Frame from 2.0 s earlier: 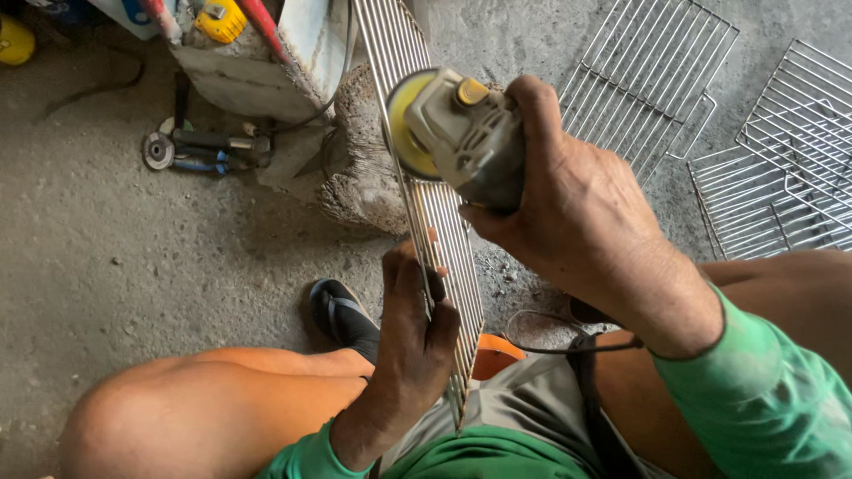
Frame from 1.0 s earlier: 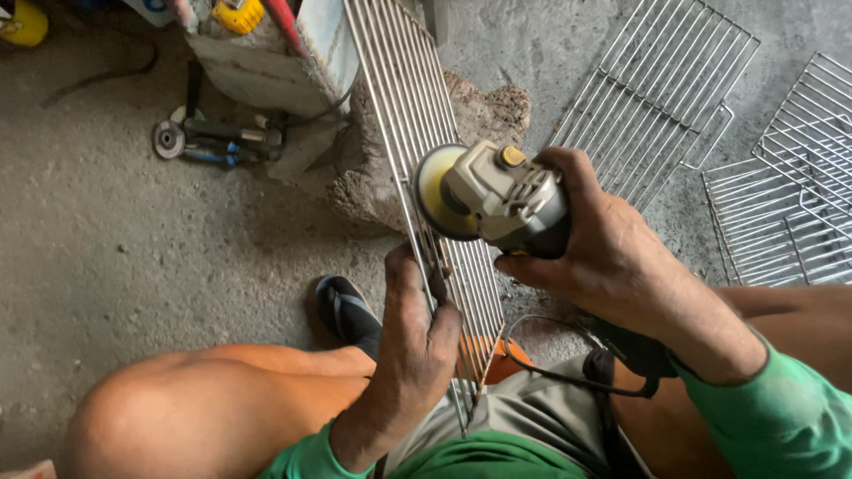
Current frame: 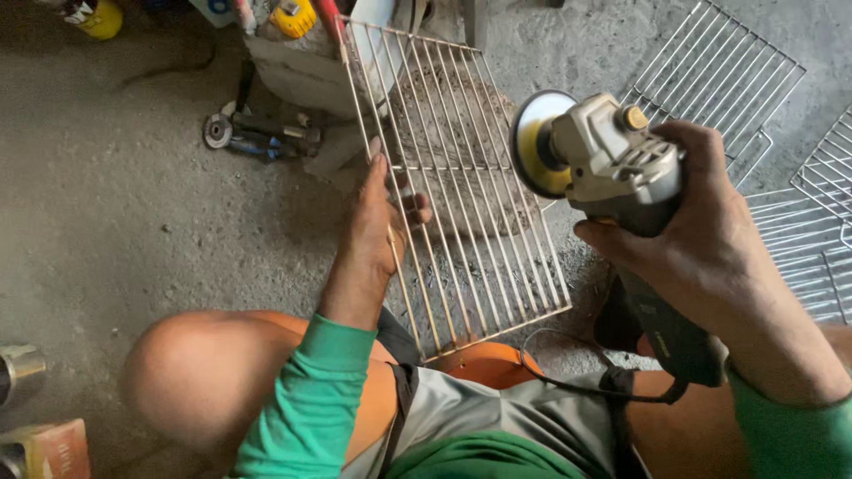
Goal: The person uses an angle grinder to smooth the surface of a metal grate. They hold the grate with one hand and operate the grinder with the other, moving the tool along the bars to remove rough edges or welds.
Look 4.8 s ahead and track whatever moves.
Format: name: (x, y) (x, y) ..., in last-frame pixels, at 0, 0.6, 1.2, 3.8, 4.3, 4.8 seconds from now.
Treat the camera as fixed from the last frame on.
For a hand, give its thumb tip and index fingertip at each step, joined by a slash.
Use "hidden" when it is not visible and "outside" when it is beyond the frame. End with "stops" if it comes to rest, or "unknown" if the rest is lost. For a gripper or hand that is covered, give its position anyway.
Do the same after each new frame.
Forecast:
metal wire grate: (455, 169) (412, 189) (426, 208) (471, 189) (460, 184) (459, 183)
angle grinder with yellow disc: (639, 200) (647, 203) (584, 250) (540, 226) (550, 231) (554, 227)
left hand: (378, 153)/(383, 135) (355, 76)/(361, 73) (352, 52)/(327, 23) (356, 20)/(371, 28) (336, 12)/(373, 35) unknown
right hand: (589, 232)/(653, 132) (598, 231)/(670, 136) (545, 288)/(597, 187) (513, 253)/(555, 171) (519, 264)/(559, 172) (525, 261)/(569, 171)

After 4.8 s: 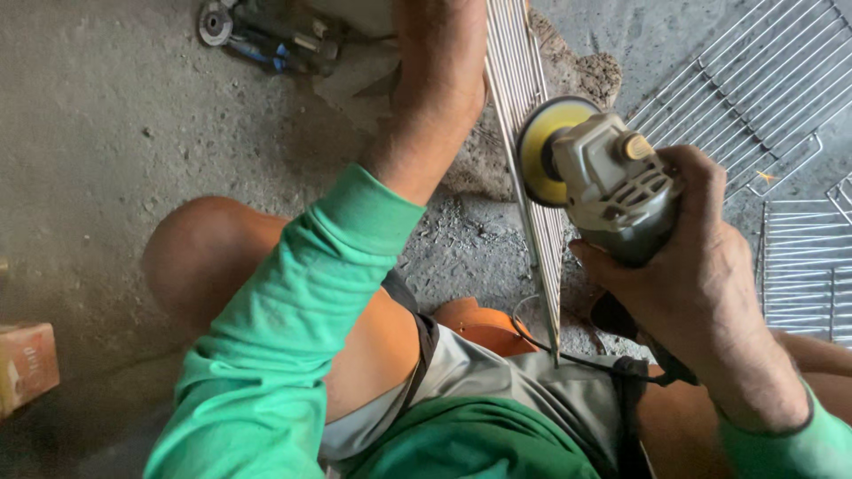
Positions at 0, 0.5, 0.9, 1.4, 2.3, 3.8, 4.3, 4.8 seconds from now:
metal wire grate: (531, 151) (528, 149) (526, 148) (529, 144) (534, 129) (556, 153) (560, 157) (551, 148)
angle grinder with yellow disc: (631, 220) (623, 210) (610, 218) (609, 211) (679, 225) (621, 250) (612, 213) (610, 227)
right hand: (584, 251)/(668, 157) (579, 237)/(632, 161) (572, 248)/(616, 169) (565, 246)/(646, 151) (617, 250)/(719, 166) (585, 268)/(652, 198) (569, 236)/(652, 159) (567, 256)/(612, 182)

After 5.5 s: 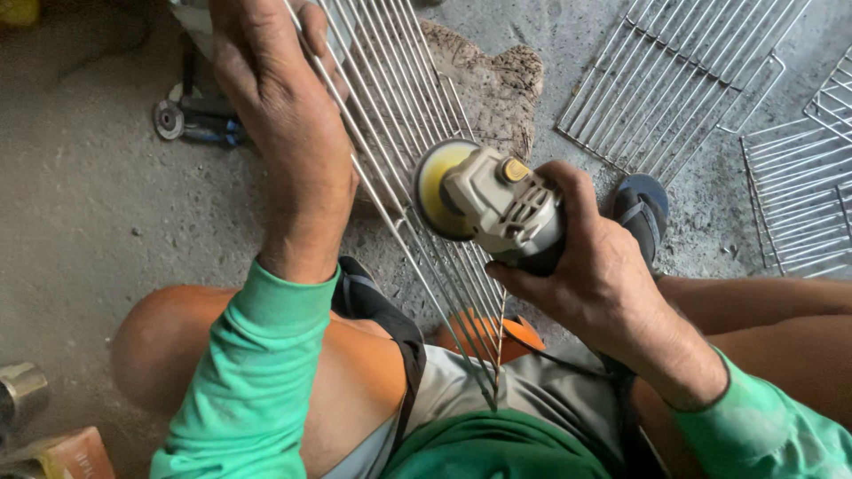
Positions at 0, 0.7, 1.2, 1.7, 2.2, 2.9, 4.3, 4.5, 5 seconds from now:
metal wire grate: (433, 180) (435, 174) (437, 174) (437, 178) (441, 183) (447, 174) (430, 174) (427, 179) (417, 167)
angle grinder with yellow disc: (535, 237) (549, 265) (555, 287) (555, 264) (544, 254) (567, 241) (534, 240) (531, 223) (529, 226)
left hand: outside/(307, 24) outside/(310, 11) outside/(285, 9) outside/(303, 6) outside/(344, 6) outside (306, 0)/(309, 27) outside/(311, 32) outside/(305, 41)
right hand: (497, 275)/(543, 174) (509, 305)/(552, 189) (517, 321)/(572, 207) (515, 289)/(578, 183) (529, 284)/(573, 174) (527, 283)/(549, 187) (499, 272)/(548, 173) (498, 261)/(548, 167) (491, 252)/(519, 183)

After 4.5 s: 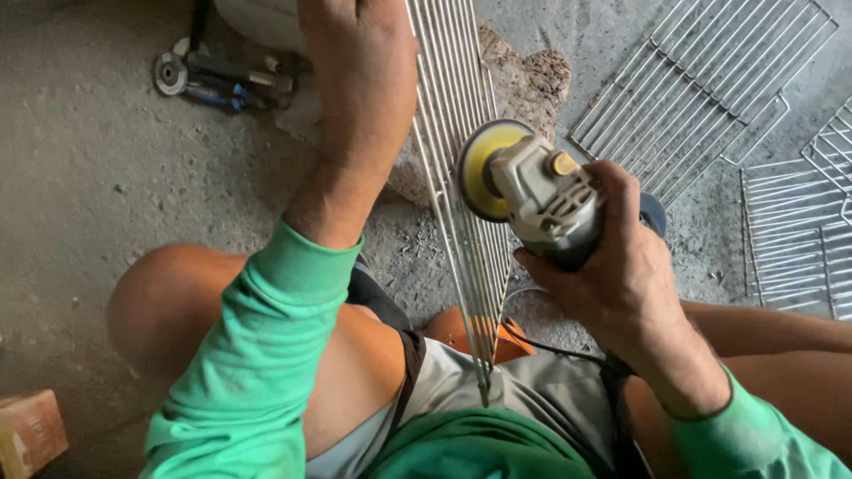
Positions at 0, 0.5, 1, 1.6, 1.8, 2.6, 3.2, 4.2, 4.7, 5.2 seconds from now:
angle grinder with yellow disc: (567, 224) (559, 227) (552, 221) (554, 212) (548, 202) (555, 228) (551, 200) (540, 211) (546, 207) (524, 183)
left hand: outside outside/(376, 3) outside outside outside outside outside outside outside/(360, 4) outside
right hand: (526, 258)/(592, 170) (519, 249)/(552, 184) (519, 251)/(577, 173) (526, 230)/(585, 162) (526, 229)/(576, 151) (535, 254)/(581, 170) (525, 226)/(583, 141) (514, 239)/(563, 167) (516, 231)/(571, 158) (509, 205)/(554, 130)

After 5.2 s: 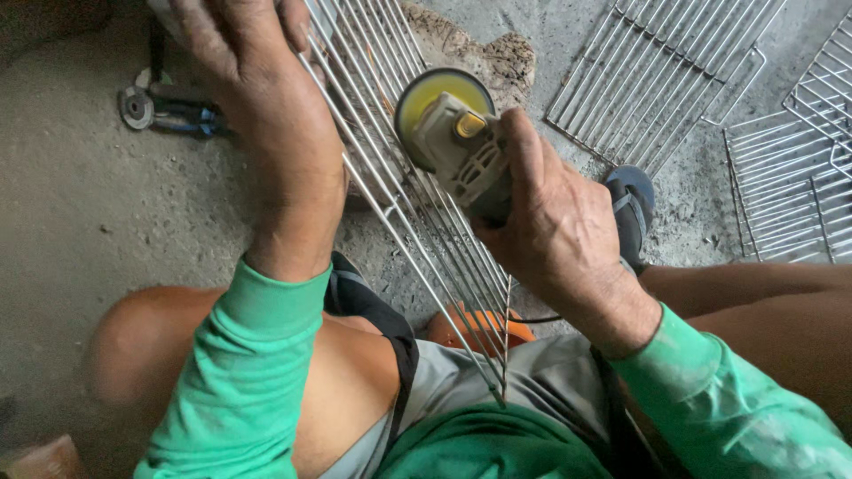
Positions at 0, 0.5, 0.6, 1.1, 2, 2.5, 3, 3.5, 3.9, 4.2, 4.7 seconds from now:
angle grinder with yellow disc: (487, 184) (526, 190) (525, 188) (518, 209) (512, 184) (499, 196) (492, 170) (523, 181) (513, 169) (506, 165) (516, 162)
left hand: outside/(279, 7) outside/(271, 9) outside/(272, 8) outside/(274, 23) outside outside/(250, 2) outside outside/(270, 15) outside/(278, 20) outside/(277, 20) outside/(282, 31)
right hand: (477, 207)/(508, 127) (491, 223)/(526, 149) (488, 220)/(518, 155) (492, 245)/(532, 160) (481, 219)/(525, 135) (486, 226)/(518, 143) (476, 198)/(514, 117) (486, 209)/(522, 146) (483, 202)/(527, 124) (476, 200)/(523, 116) (479, 195)/(521, 115)

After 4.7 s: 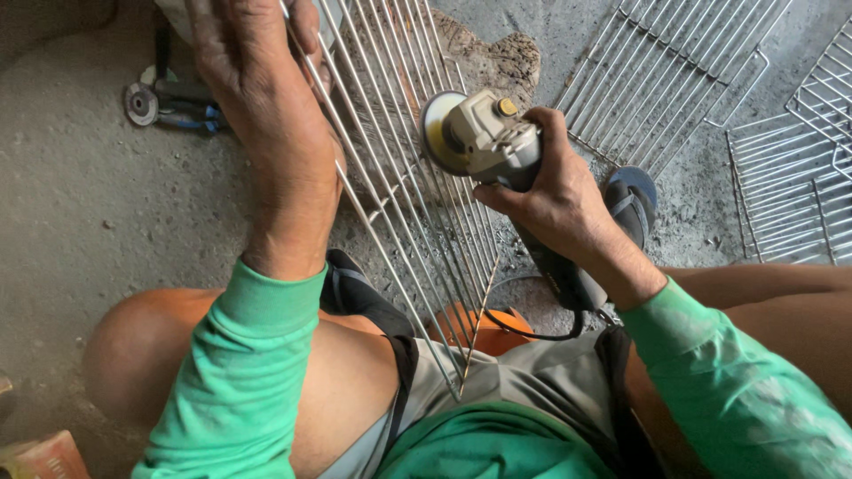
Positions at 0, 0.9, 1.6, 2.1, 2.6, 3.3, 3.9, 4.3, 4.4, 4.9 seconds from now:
angle grinder with yellow disc: (519, 162) (499, 190) (520, 168) (515, 166) (499, 179) (504, 153) (523, 165) (507, 169) (506, 169) (503, 175)
left hand: outside/(289, 28) outside (209, 5)/outside outside/(277, 15) outside (209, 13)/outside outside/(269, 22) (213, 12)/outside (208, 12)/outside (204, 15)/outside
right hand: (482, 195)/(524, 116) (490, 216)/(520, 131) (482, 196)/(518, 136) (482, 195)/(525, 126) (487, 200)/(518, 127) (481, 184)/(521, 115) (488, 187)/(527, 131) (490, 193)/(525, 124) stops

